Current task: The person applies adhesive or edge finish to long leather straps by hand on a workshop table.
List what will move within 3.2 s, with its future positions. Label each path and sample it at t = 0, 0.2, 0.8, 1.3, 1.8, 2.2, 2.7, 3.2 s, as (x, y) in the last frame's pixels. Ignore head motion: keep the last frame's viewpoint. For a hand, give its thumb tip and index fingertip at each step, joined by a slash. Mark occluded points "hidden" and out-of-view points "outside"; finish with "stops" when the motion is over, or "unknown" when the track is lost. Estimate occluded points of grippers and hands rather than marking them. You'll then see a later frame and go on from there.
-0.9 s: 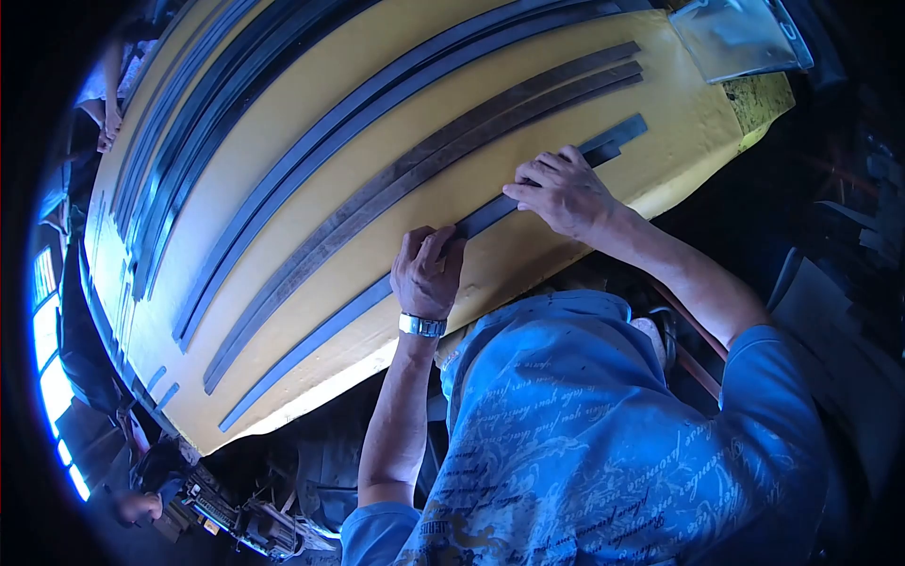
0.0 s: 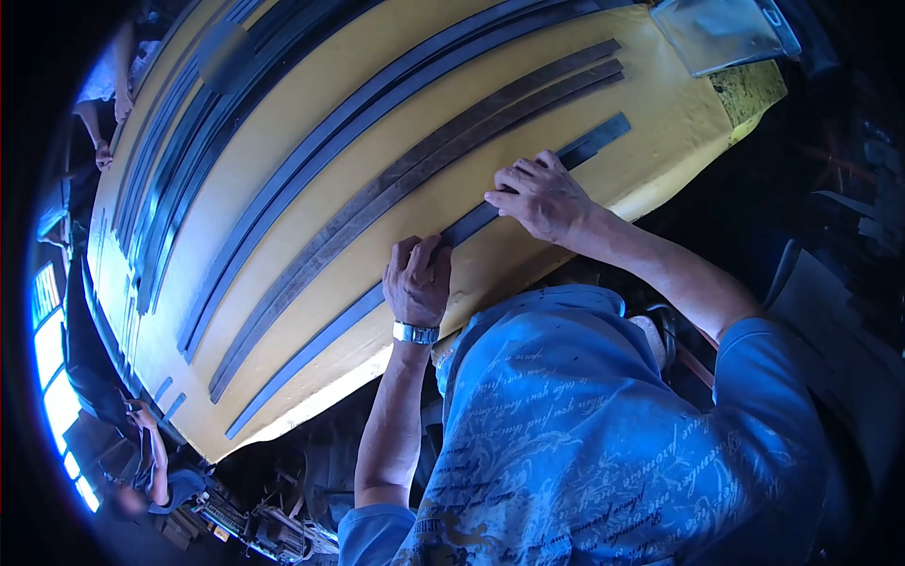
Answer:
left hand: (444, 252)/(438, 237) (471, 260)/(468, 225) (375, 331)/(355, 308) (438, 279)/(437, 258) (453, 267)/(444, 263) (454, 265)/(441, 263) (454, 260)/(445, 255) (455, 261)/(443, 250)
right hand: (504, 206)/(494, 197) (503, 212)/(496, 206) (502, 216)/(505, 210) (467, 256)/(456, 245) (467, 253)/(459, 246) (471, 255)/(462, 249) stops

